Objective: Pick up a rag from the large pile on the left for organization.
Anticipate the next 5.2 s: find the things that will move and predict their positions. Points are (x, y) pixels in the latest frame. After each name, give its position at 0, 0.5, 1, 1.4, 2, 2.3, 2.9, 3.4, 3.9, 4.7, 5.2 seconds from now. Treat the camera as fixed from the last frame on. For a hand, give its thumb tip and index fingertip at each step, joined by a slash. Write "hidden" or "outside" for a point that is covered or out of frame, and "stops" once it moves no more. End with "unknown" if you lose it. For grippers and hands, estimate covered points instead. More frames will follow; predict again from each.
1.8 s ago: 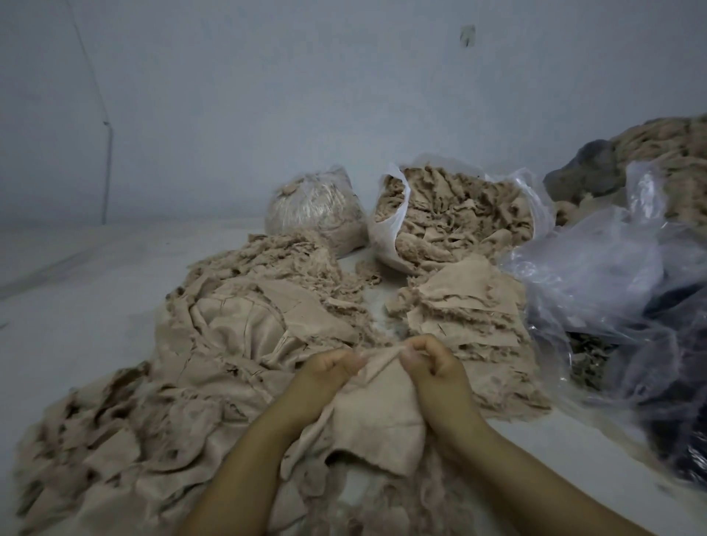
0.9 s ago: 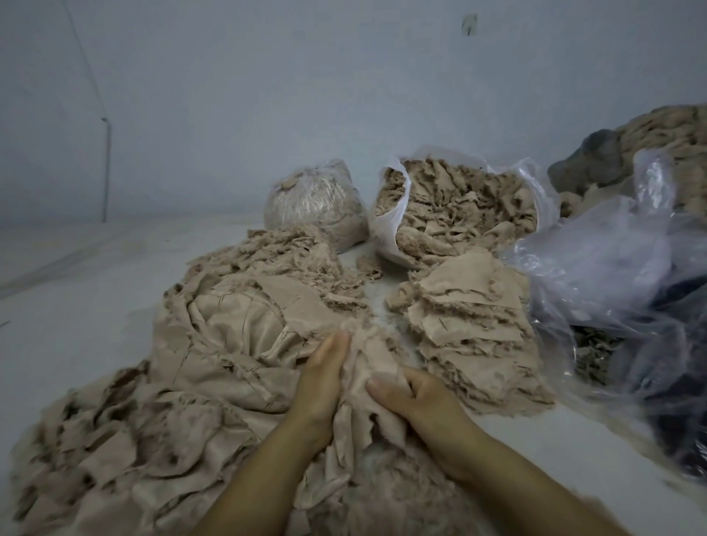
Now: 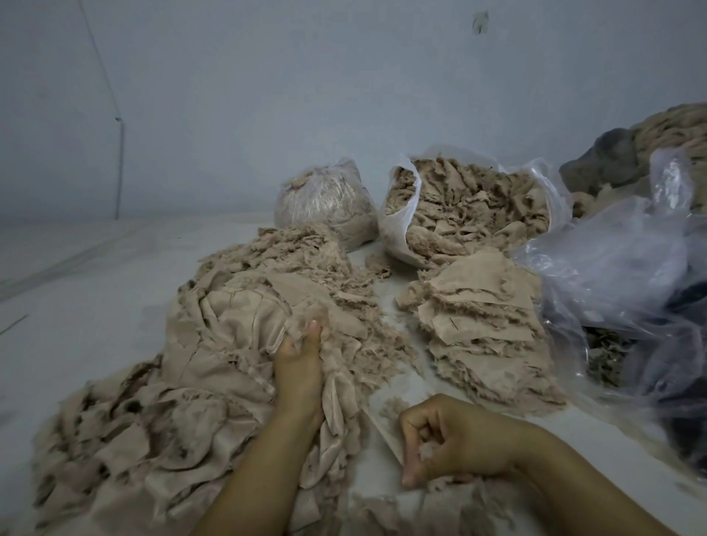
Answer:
beige fabric piece: (335, 370) (393, 385) (404, 390) (411, 379) (434, 360) (465, 286) (472, 295) stops
beige fabric piece: hidden hidden hidden hidden hidden hidden (353, 410) (362, 378) (388, 386) (414, 402) (404, 424)
left hand: (316, 319)/(325, 315) (359, 334)/(377, 343) (368, 327)/(378, 334) (347, 334)/(356, 340) (391, 350)/(400, 372) (387, 358)/(391, 367) (339, 366)/(325, 393) (342, 330)/(365, 341) (371, 337)/(377, 359) (378, 347)/(388, 369) (395, 353)/(405, 369)
right hand: (395, 479)/(408, 468) (403, 358)/(409, 372) (405, 356)/(410, 370) (421, 346)/(418, 361) (439, 323)/(431, 328) (490, 225)/(491, 246) (410, 477)/(446, 462) (401, 374)/(407, 417) (412, 347)/(403, 357) (411, 353)/(398, 363) (390, 376)/(381, 386)

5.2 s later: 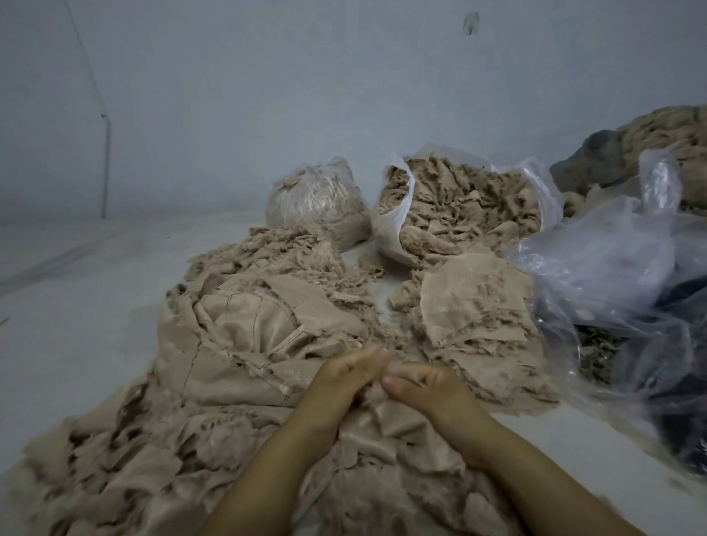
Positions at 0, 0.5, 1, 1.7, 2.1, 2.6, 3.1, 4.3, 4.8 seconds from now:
beige fabric piece: (400, 425) (411, 386) (380, 380) (456, 338) (422, 334) (451, 276) (470, 271) stops
beige fabric piece: hidden hidden hidden hidden hidden (383, 421) (383, 421) (383, 373) (415, 373)
left hand: (390, 354)/(400, 369) (384, 329)/(391, 354) (360, 324)/(373, 338) (345, 345)/(358, 366) (390, 333)/(400, 356) (347, 331)/(352, 354) (344, 374)/(360, 378) (360, 345)/(349, 366) (333, 313)/(334, 345)
right hand: (385, 377)/(375, 387) (405, 351)/(389, 355) (414, 345)/(414, 376) (481, 306)/(476, 305) (450, 310)/(443, 313) (486, 249)/(481, 246) (470, 277)/(460, 267) (392, 351)/(398, 361) (409, 340)/(396, 336)

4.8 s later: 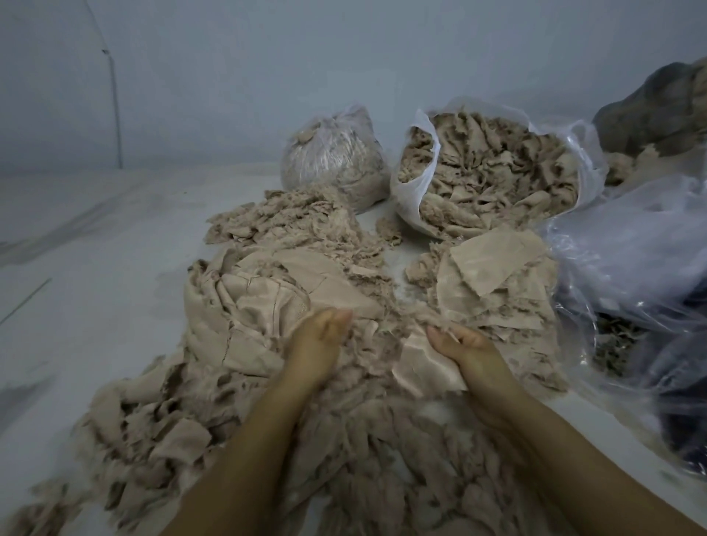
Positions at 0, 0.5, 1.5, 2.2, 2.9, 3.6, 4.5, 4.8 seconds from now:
beige fabric piece: (426, 365) (413, 393) (412, 366) (365, 345) (406, 336) (457, 249) (500, 245) (497, 258)
left hand: (348, 300)/(349, 331) (419, 334)/(420, 360) (424, 319)/(429, 339) (353, 289)/(364, 313) (388, 311)/(388, 341) (401, 307)/(385, 294) (382, 313)/(378, 335) (342, 382)/(343, 332)
right hand: (422, 329)/(410, 323) (418, 326)/(416, 346) (405, 310)/(397, 315) (394, 399)/(416, 423) (420, 299)/(416, 319) (453, 215)/(449, 224) (509, 215)/(524, 216) (475, 283)/(497, 259)

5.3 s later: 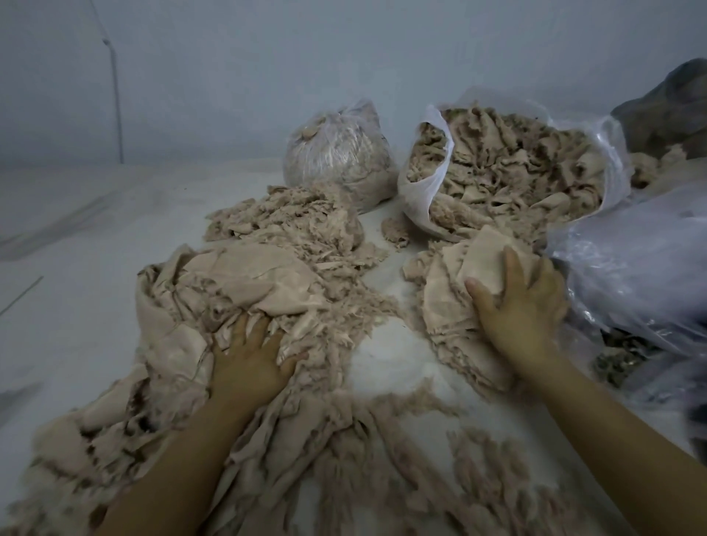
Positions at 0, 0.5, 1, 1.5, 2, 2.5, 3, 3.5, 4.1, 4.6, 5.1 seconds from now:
beige fabric piece: hidden hidden (322, 404) (375, 375) (379, 404) (395, 350) (459, 285) (491, 282) stops
beige fabric piece: hidden hidden hidden hidden hidden hidden (341, 434) (336, 437) (337, 413) (321, 400) (301, 403)
large bundle of pre-cut beige fabric: (232, 315) (237, 329) (237, 321) stops
left hand: (303, 347)/(279, 332) (301, 341)/(294, 311) (268, 370)/(264, 388) (308, 335)/(309, 358) (367, 370)/(365, 388) (377, 348)/(373, 357) (343, 363)/(351, 368) (322, 411)/(339, 394) (317, 403)/(312, 418) (300, 362)/(298, 388) (298, 328)/(313, 343)
right hand: (474, 276)/(509, 250) (429, 448)/(414, 406) (353, 381)/(368, 395) (379, 343)/(383, 347) (357, 373)/(357, 370) (397, 316)/(396, 323) (479, 227)/(476, 237) (346, 393)/(344, 399) (356, 373)/(359, 391) (357, 362)/(363, 372) (307, 458)/(320, 412)

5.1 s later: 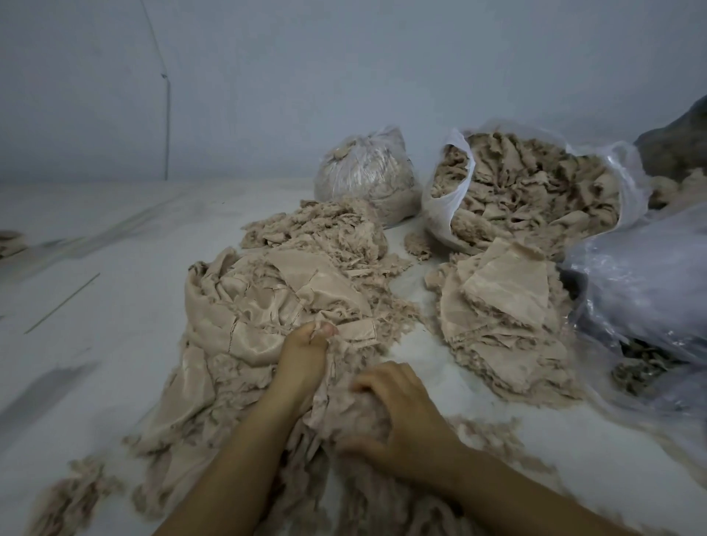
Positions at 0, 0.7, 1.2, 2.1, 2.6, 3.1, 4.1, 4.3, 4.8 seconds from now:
beige fabric piece: (329, 387) (407, 369) (392, 361) (501, 285) stops
beige fabric piece: hidden hidden hidden (376, 375) (385, 399) (401, 376) (406, 344) (413, 345) (389, 343)
left hand: (328, 321)/(342, 335) (370, 367)/(376, 378) (359, 339)/(371, 338) (337, 325)/(329, 334) (383, 346)/(377, 360) (376, 351)/(355, 372) (425, 362)/(409, 333) (425, 382)/(405, 331) (379, 311)/(385, 318)
right hand: (334, 432)/(346, 396) (403, 331)/(408, 352) (405, 331)/(396, 335) (393, 356)/(404, 353) (381, 378)/(378, 383) (416, 340)/(409, 342) (430, 308)/(428, 297) (434, 310)/(423, 311) (417, 321)/(409, 343)

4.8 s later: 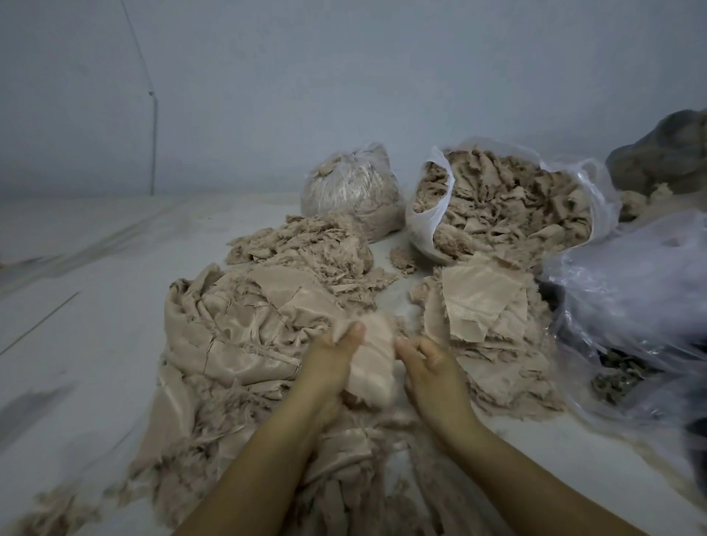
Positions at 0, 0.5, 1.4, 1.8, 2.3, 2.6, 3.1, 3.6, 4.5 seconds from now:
beige fabric piece: (372, 358) (374, 361) (480, 291) (480, 291) (480, 291) (480, 291) (480, 291) (480, 291) hidden
beige fabric piece: hidden hidden (351, 423) (386, 384) (377, 368) (399, 392) (403, 378) (404, 359) (496, 286)
left hand: (362, 326)/(368, 333) (363, 317)/(365, 329) (328, 366)/(322, 389) (325, 324)/(316, 352) (335, 328)/(339, 352) (346, 317)/(350, 341) (375, 358)/(375, 376) (412, 389)/(411, 391) (337, 321)/(356, 326)
right hand: (399, 335)/(392, 357) (399, 343)/(383, 363) (359, 384)/(379, 396) (390, 344)/(382, 344) (394, 340)/(380, 354) (380, 337)/(393, 350) (393, 327)/(386, 345) (427, 304)/(421, 322) (327, 409)/(345, 412)

